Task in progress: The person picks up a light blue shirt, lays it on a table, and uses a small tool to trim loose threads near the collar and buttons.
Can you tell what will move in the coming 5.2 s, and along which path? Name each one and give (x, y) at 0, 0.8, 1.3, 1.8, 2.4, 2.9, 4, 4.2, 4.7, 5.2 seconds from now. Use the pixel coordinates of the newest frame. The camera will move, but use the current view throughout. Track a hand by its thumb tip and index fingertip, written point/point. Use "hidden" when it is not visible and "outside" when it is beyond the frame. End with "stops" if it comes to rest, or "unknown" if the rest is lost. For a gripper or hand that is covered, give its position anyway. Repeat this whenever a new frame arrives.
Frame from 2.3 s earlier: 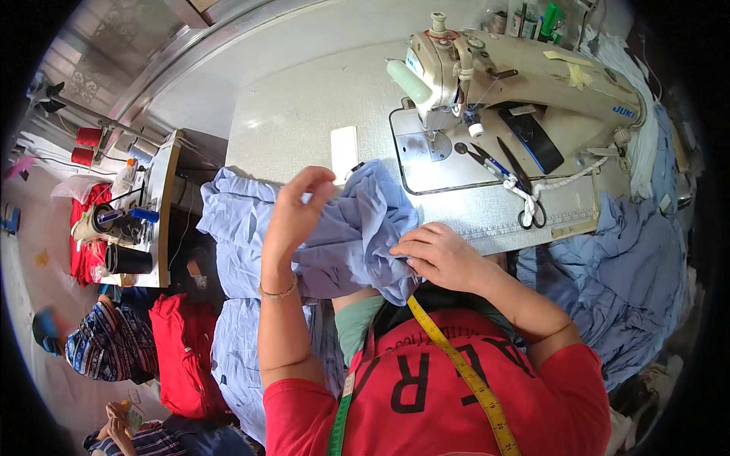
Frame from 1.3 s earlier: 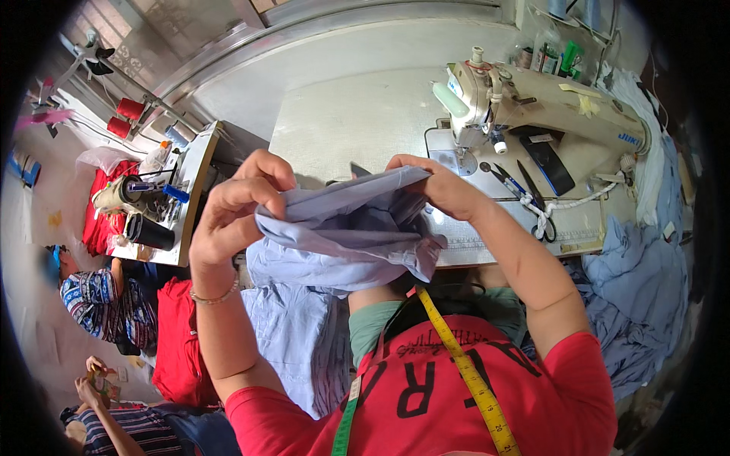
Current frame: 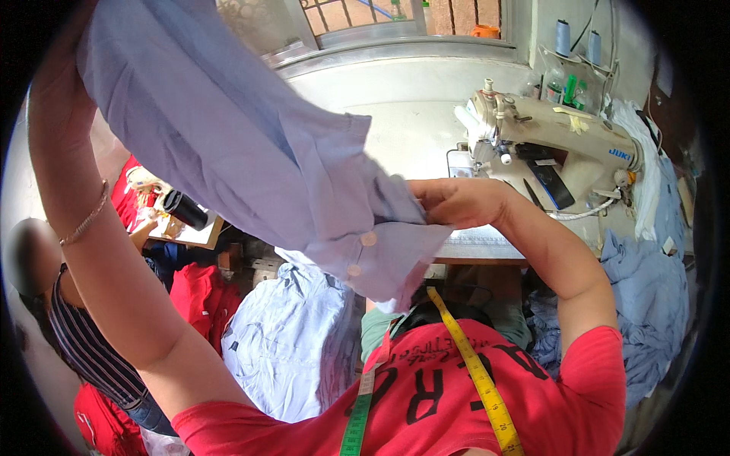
light blue button-neck shirt: (251, 148) (250, 238) (474, 231) (520, 247) (433, 271) (430, 246) (444, 253) stops

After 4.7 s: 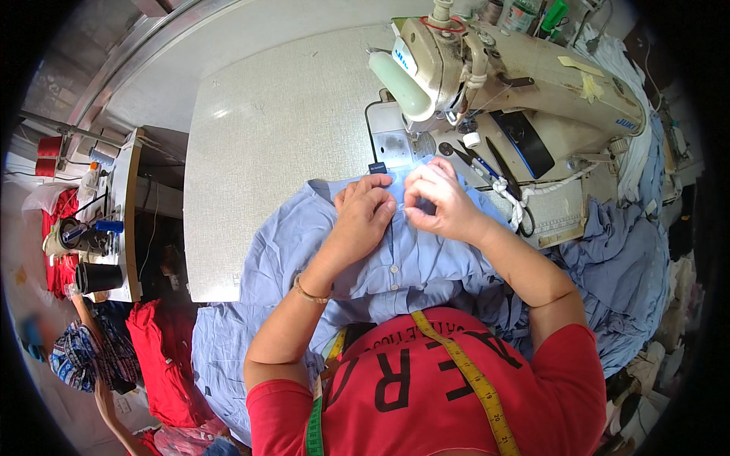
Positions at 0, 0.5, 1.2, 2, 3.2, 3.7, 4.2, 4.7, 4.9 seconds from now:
black thread snips on a white cord: (479, 166) (479, 166) (479, 166) (483, 157) (421, 199) (423, 198) (421, 207) stops
left hand: (391, 207)/(391, 205) (390, 207)/(390, 204) (394, 218)/(390, 210) (381, 202)/(377, 206) (292, 166)/(283, 158) (380, 220)/(380, 210) (375, 216)/(374, 208) (364, 220)/(364, 208) (375, 232)/(371, 211)
right hand: (409, 213)/(416, 205) (406, 214)/(408, 204) (400, 213)/(402, 208) (487, 172)/(481, 154) (407, 210)/(413, 214) (408, 209)/(415, 210) (408, 220)/(414, 208) stops

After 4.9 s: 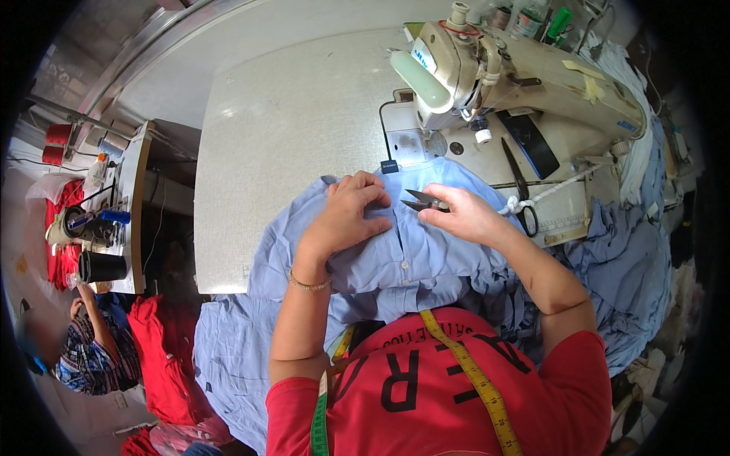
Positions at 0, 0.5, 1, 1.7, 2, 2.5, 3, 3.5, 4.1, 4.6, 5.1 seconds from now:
left hand: (386, 227)/(383, 207) (397, 223)/(388, 212) (403, 213)/(400, 199) (402, 211)/(401, 188) (402, 213)/(401, 189) (402, 212)/(402, 189) (403, 210)/(402, 186) (403, 212)/(404, 186) (404, 213)/(405, 186) (404, 213)/(404, 184) (377, 193)/(381, 171)
right hand: (422, 217)/(423, 201) (423, 217)/(426, 204) (422, 225)/(426, 216) (421, 226)/(433, 219) (421, 226)/(434, 218) (421, 225)/(435, 219) (425, 222)/(434, 217) (426, 223)/(434, 216) (425, 222)/(433, 218) (424, 219)/(435, 217) (421, 214)/(432, 205)

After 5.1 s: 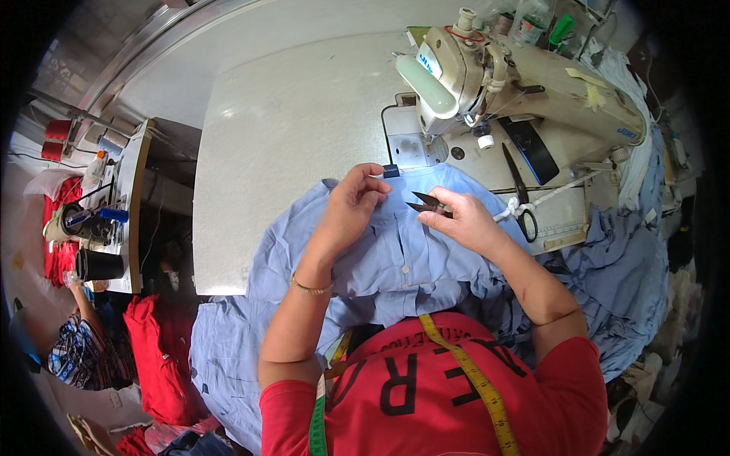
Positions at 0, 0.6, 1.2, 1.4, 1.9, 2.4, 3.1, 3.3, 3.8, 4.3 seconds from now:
black thread snips on a white cord: (435, 205) (427, 217) (415, 218) (414, 218) (414, 217) (414, 217) (419, 217) (417, 216) (416, 217) (423, 199)
left hand: (379, 196)/(383, 174) (375, 228)/(373, 216) (381, 221)/(377, 214) (382, 221)/(378, 214) (379, 222)/(380, 214) (382, 220)/(381, 214) (385, 219)/(386, 205) (387, 220)/(387, 202) (388, 221)/(389, 200) (387, 219)/(389, 196)
right hand: (423, 218)/(433, 209) (416, 230)/(429, 217) (411, 232)/(426, 219) (411, 231)/(426, 219) (412, 231)/(426, 218) (410, 232)/(425, 217) (408, 231)/(421, 217) (408, 229)/(423, 218) (409, 227)/(423, 219) (420, 208)/(428, 202)

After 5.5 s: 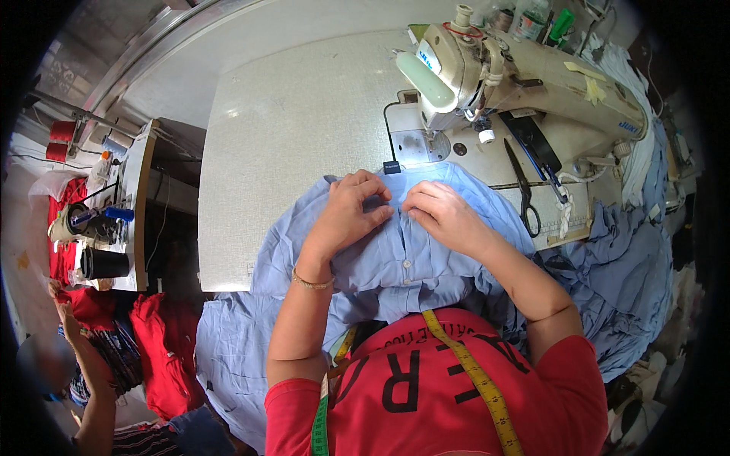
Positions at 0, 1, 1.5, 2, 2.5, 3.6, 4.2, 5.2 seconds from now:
light blue button-neck shirt: (392, 255) (386, 253) (384, 247) (394, 237) (389, 245) (321, 217) (320, 222) (231, 318)
left hand: (386, 214)/(384, 202) (391, 210)/(386, 205) (379, 195)/(380, 188) (395, 277)/(388, 250) (278, 258)/(262, 246) (267, 306)/(268, 299) (220, 299)/(238, 297) (76, 419)/(67, 379)
right hand: (415, 215)/(412, 210) (415, 287)/(403, 265) (414, 285)/(403, 266) (418, 271)/(412, 261) (493, 226)/(503, 203) (424, 316)/(417, 307) (438, 274)/(442, 280) (442, 231)/(437, 198)

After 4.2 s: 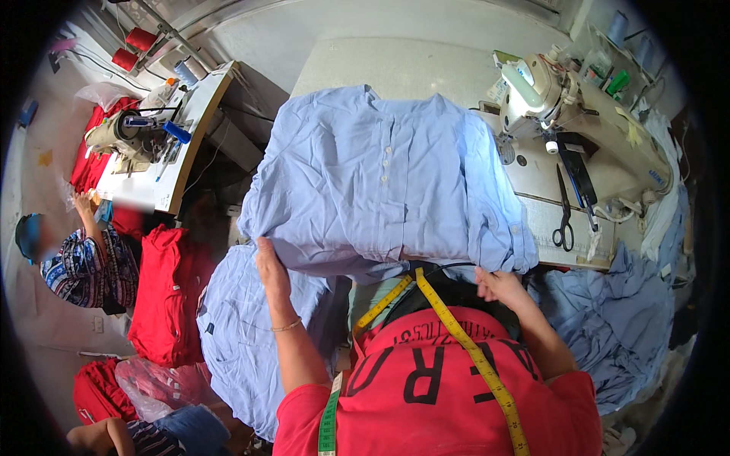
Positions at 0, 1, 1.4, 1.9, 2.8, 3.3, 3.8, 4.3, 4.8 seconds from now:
light blue button-neck shirt: (382, 194) (298, 239) (205, 308) (109, 317) (266, 335) (171, 329) (211, 332) (237, 335) (274, 331)
left hand: (261, 238)/(278, 244) (48, 306)/(58, 262) (47, 375)/(51, 351) unknown
right hand: (475, 271)/(474, 280) (519, 198)/(516, 175) (332, 135)/(316, 132) (163, 142)/(142, 127) (314, 230)/(304, 227) (154, 171)/(137, 157) (127, 171)/(125, 160) (255, 236)/(248, 243) (326, 235)/(318, 236)

